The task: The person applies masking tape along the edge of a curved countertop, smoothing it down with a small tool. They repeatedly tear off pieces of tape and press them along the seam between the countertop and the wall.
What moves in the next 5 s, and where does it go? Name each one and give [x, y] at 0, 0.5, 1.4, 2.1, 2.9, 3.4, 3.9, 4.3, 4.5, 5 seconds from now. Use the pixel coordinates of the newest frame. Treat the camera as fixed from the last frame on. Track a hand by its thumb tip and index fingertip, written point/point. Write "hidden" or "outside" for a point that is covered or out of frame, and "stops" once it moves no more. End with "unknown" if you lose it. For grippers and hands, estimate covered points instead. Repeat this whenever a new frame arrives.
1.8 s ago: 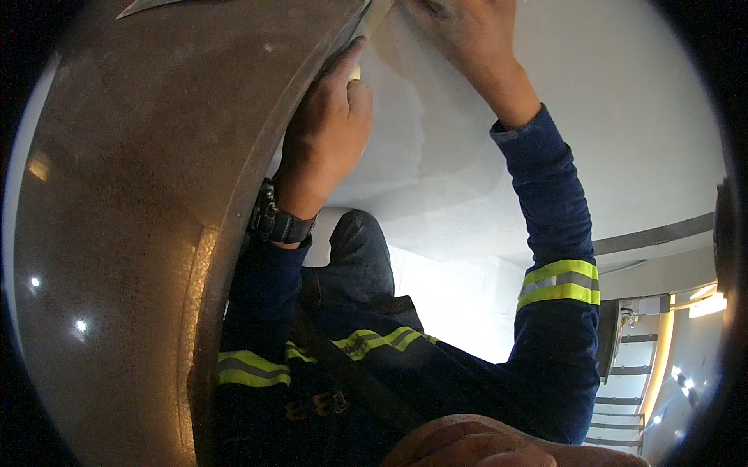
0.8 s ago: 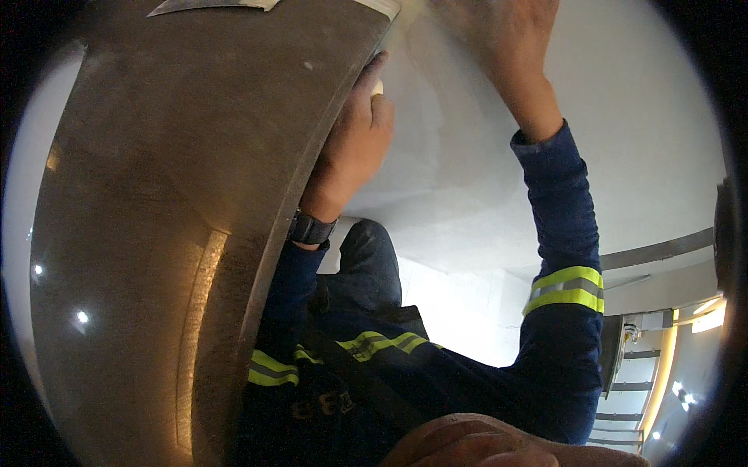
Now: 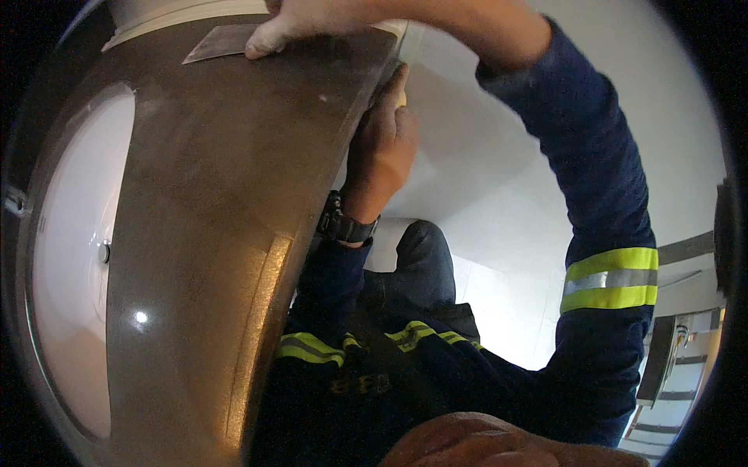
metal scraper with taped handle: [231, 42] [255, 14] [436, 90] [410, 87] [450, 51] [443, 18] [481, 81] [386, 129] [412, 90] [402, 86]
left hand: [404, 110]/[401, 68] [409, 109]/[410, 70] [424, 109]/[428, 112] [405, 102]/[415, 104] [397, 103]/[403, 70] [398, 108]/[404, 76] [395, 109]/[400, 79] [388, 102]/[399, 64] [396, 99]/[403, 79] [396, 93]/[405, 112]
right hand: [262, 52]/[304, 18] [290, 24]/[299, 3] [441, 107]/[422, 96] [418, 83]/[408, 77] [465, 46]/[460, 29] outside [498, 76]/[489, 56] [425, 127]/[406, 114] [432, 99]/[418, 80] [405, 104]/[395, 81]

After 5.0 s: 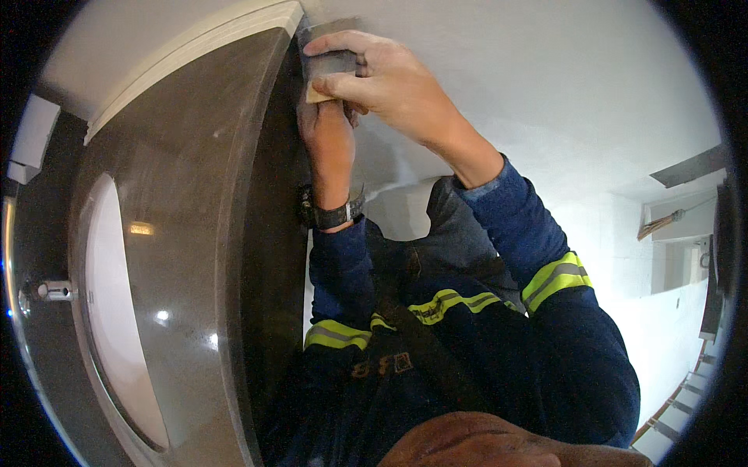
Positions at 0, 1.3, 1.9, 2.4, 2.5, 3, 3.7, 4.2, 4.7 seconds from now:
roll of masking tape: hidden hidden [324, 88] [335, 89] [332, 87] [335, 87] [339, 85] [339, 88] [353, 74]
metal scraper with taped handle: [331, 63] [319, 64] [326, 62] [381, 74] [412, 91] [334, 15] [355, 38] [353, 39] [358, 34]
left hand: [327, 72]/[351, 85] [331, 90]/[344, 82] [326, 93]/[335, 83] [341, 100]/[335, 71] [338, 97]/[327, 63] [341, 85]/[319, 59] [347, 83]/[351, 70] [347, 85]/[356, 76] [402, 83]/[385, 60]
right hand: [325, 84]/[315, 64] [326, 46]/[309, 49] [332, 30]/[320, 35] [382, 74]/[363, 57] [414, 97]/[385, 72] [327, 14]/[309, 4] [348, 40]/[332, 33] [366, 36]/[339, 32] [366, 31]/[334, 21]

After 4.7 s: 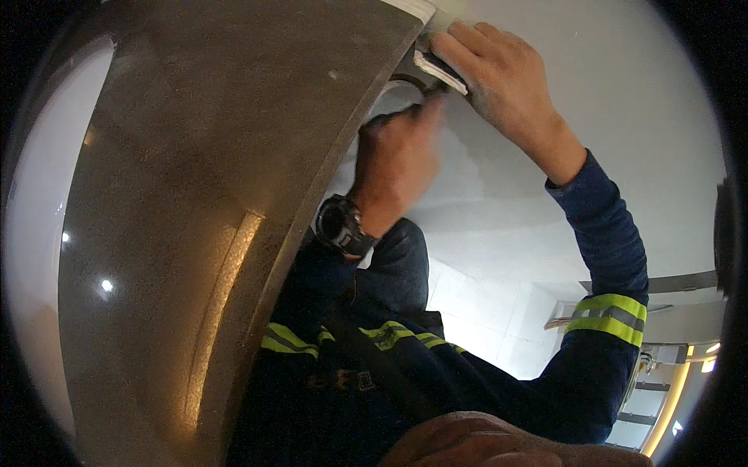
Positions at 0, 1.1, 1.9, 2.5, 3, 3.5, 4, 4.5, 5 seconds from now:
roll of masking tape: [400, 96] [437, 128] [497, 174] [476, 160] [456, 83] [447, 74] [441, 73] [433, 64] [433, 68]
metal scraper with taped handle: [438, 67] [227, 32] stops
left hand: [440, 130]/[436, 101] [445, 120]/[458, 101] [484, 179]/[514, 156] [470, 164]/[494, 143] [451, 98]/[465, 72] [459, 80]/[473, 76] [457, 76]/[460, 73] [460, 63]/[455, 71] [472, 62]/[464, 80]
right hand: [447, 69]/[436, 44] outside [537, 132]/[497, 124] [534, 120]/[523, 115] [490, 15]/outside [491, 5]/outside [489, 9]/outside outside outside

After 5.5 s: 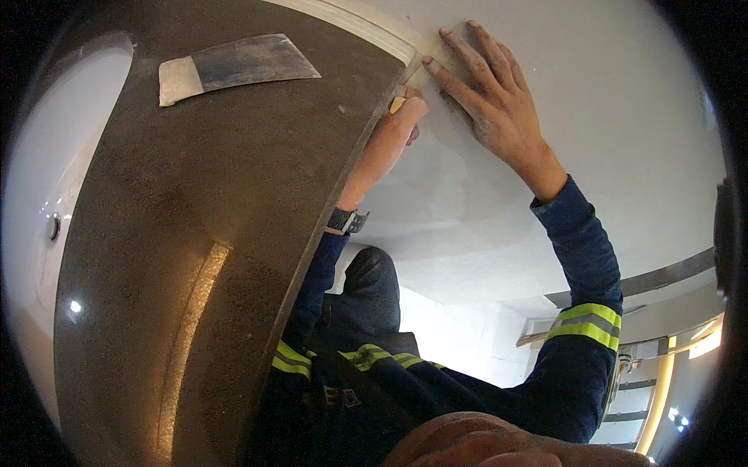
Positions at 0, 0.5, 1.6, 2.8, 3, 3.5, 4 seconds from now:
roll of masking tape: [396, 105] [384, 91] [402, 111] [450, 208] [456, 195] [431, 173] [396, 180]
metal scraper with taped handle: [237, 67] [237, 67] [436, 107] [284, 13] stops
left hand: [422, 101]/[412, 121] [403, 88]/[411, 96] [418, 116]/[418, 115] [454, 252]/[462, 246] [459, 220]/[468, 188] [467, 165]/[458, 109] [434, 144]/[433, 137]
right hand: [451, 94]/[425, 68] [395, 25]/outside [440, 114]/[430, 93] outside [488, 213]/[495, 182] [428, 209]/[426, 184] [411, 197]/[392, 177]

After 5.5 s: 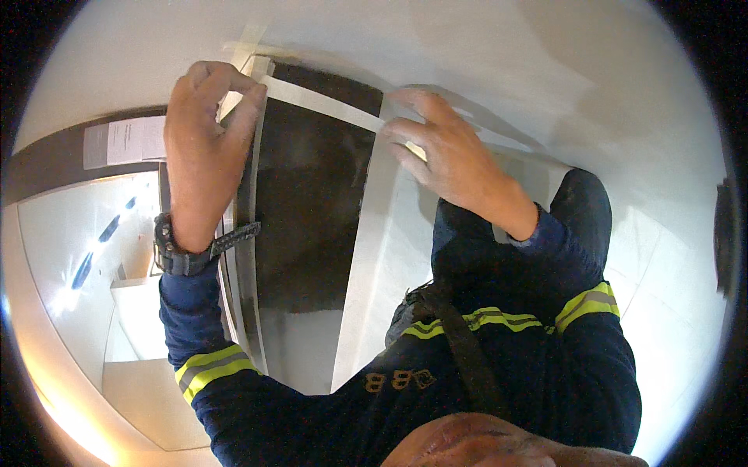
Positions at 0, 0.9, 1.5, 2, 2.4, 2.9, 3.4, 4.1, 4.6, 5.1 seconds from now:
roll of masking tape: [414, 148] [435, 141] [450, 137] [428, 132] [426, 131] [430, 130] [432, 130] [431, 130] [429, 120] [444, 147]
left hand: [259, 90]/[248, 86] [261, 81]/[249, 75] [235, 73]/[225, 56] [267, 115]/[273, 70] [269, 115]/[280, 69] [269, 114]/[276, 68] [271, 115]/[274, 70] [266, 108]/[273, 67] [280, 107]/[280, 66] [274, 115]/[278, 67]
right hand: [395, 146]/[392, 130] [362, 124]/[354, 114] [325, 97]/[316, 86] [305, 109]/[301, 79] [300, 110]/[293, 74] [300, 111]/[296, 72] [300, 112]/[295, 71] [332, 123]/[324, 94] [336, 112]/[330, 96] [334, 95]/[320, 85]

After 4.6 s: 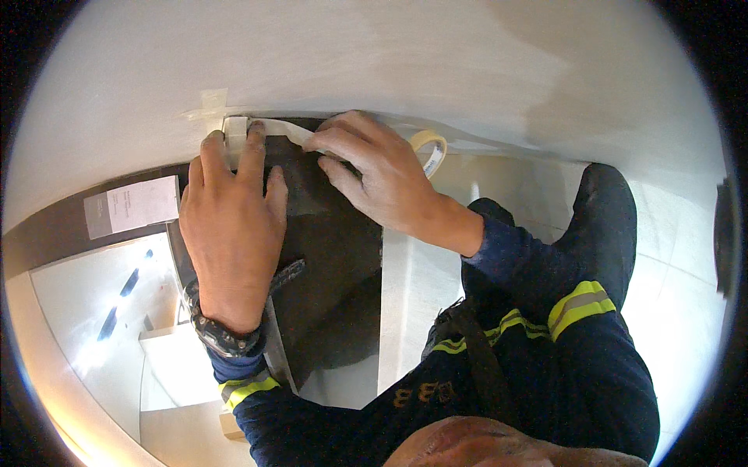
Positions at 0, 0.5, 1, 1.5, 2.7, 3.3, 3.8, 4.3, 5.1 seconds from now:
roll of masking tape: [427, 153] [448, 183] [421, 160] [441, 156] [453, 151] [441, 157] [438, 155] [440, 144] hidden
left hand: [264, 172]/[253, 127] [260, 182]/[252, 130] [259, 190]/[253, 131] [253, 181]/[241, 132] [255, 153]/[212, 131] [285, 212]/[266, 131] [272, 204]/[250, 133] [273, 204]/[248, 135] [277, 191]/[245, 129]
right hand: [326, 164]/[315, 148] [319, 148]/[301, 141] [303, 149]/[286, 146] [325, 164]/[313, 159] [311, 152]/[305, 145] [304, 155]/[299, 141] [292, 167]/[289, 145] [290, 162]/[282, 140] [391, 172]/[374, 149]

